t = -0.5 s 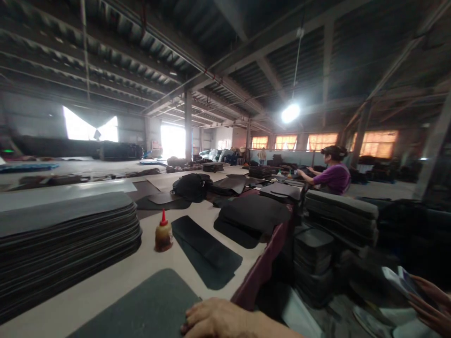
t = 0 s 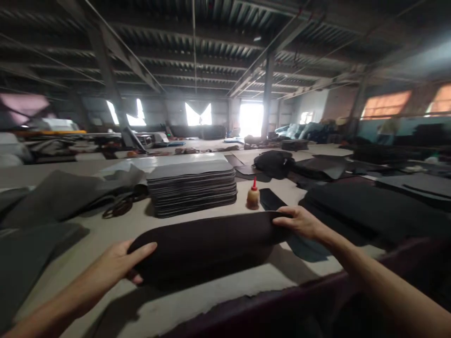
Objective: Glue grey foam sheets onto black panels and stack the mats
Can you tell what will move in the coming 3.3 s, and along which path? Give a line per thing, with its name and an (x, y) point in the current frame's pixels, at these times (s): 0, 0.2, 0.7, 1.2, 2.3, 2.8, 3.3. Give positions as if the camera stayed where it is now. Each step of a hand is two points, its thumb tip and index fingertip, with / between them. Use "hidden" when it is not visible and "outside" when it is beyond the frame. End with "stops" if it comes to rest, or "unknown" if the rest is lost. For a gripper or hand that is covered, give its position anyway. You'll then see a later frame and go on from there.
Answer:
grey foam mat with black backing: (211, 248) (211, 245) (204, 235) (185, 146) (191, 170) stops
left hand: (161, 241)/(158, 246) (156, 241)/(155, 245) (125, 232)/(110, 253) (119, 125)/(113, 127) (145, 183)/(148, 174) (183, 180)/(182, 169) (188, 185)/(186, 173)
right hand: (274, 220)/(275, 224) (271, 217)/(272, 219) (276, 202)/(273, 205) (240, 124)/(240, 124) (230, 177)/(222, 170) (208, 164)/(205, 166) (197, 169)/(199, 168)

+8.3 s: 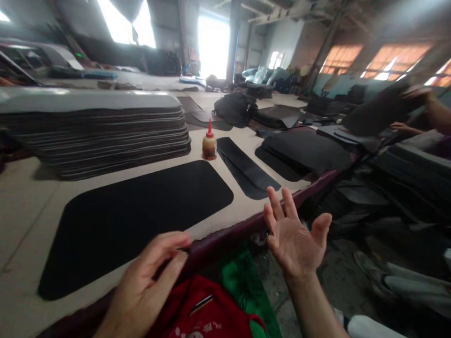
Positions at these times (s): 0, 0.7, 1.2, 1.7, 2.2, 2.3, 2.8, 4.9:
left hand: (181, 253)/(182, 236) (199, 288)/(194, 296) unknown
right hand: (330, 211)/(287, 188) (282, 242)/(232, 219) unknown

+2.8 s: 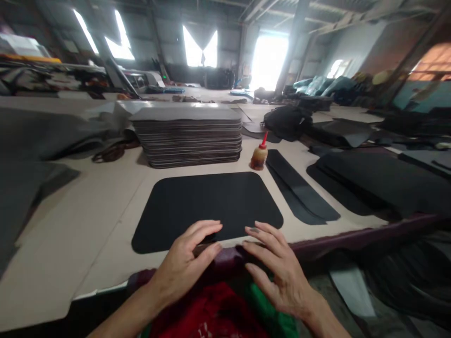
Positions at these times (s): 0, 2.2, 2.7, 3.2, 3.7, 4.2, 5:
glue bottle with red nozzle: (259, 156) (263, 154) (231, 186) (190, 206) (182, 212) (172, 219) (155, 221)
right hand: (251, 264)/(244, 247) (255, 159)/(263, 157) (231, 200)/(238, 182) (192, 220)/(197, 190) (181, 221)/(193, 201) (171, 220)/(176, 203) (158, 218)/(154, 208)

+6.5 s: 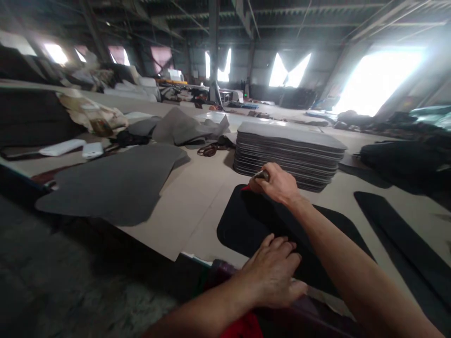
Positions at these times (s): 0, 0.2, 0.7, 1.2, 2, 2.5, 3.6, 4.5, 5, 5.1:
glue bottle with red nozzle: (258, 181) (260, 179) (285, 183) (333, 197) (261, 176) (266, 178) (381, 210) outside outside outside
left hand: (311, 290)/(304, 260) (311, 291)/(304, 260) (307, 286)/(304, 259) (303, 284)/(303, 260) (307, 287)/(304, 260) (306, 287)/(304, 260) (300, 281)/(301, 258) (301, 277)/(300, 256) stops
right hand: (259, 178)/(262, 173) (259, 176)/(263, 171) (285, 178)/(288, 174) (333, 192)/(333, 184) (261, 173)/(264, 168) (266, 174)/(269, 168) (383, 205)/(387, 202) outside outside outside

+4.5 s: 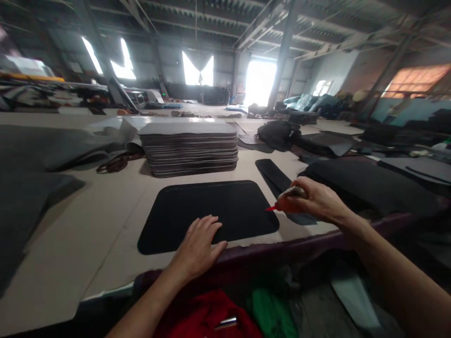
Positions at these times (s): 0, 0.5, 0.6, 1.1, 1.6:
glue bottle with red nozzle: (290, 199) (305, 221) (300, 221) (246, 217) (198, 217)
left hand: (224, 242)/(222, 226) (225, 241)/(223, 226) (225, 241)/(223, 227) (206, 239)/(213, 232) (173, 268)/(182, 258)
right hand: (291, 198)/(292, 193) (307, 221)/(309, 213) (302, 221)/(303, 212) (248, 215)/(248, 205) (198, 216)/(199, 206)

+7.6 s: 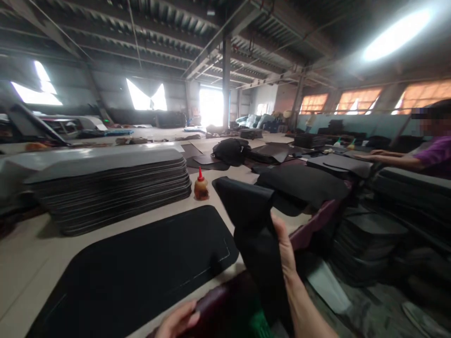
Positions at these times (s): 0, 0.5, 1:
long black strip: (255, 235) (234, 278) outside

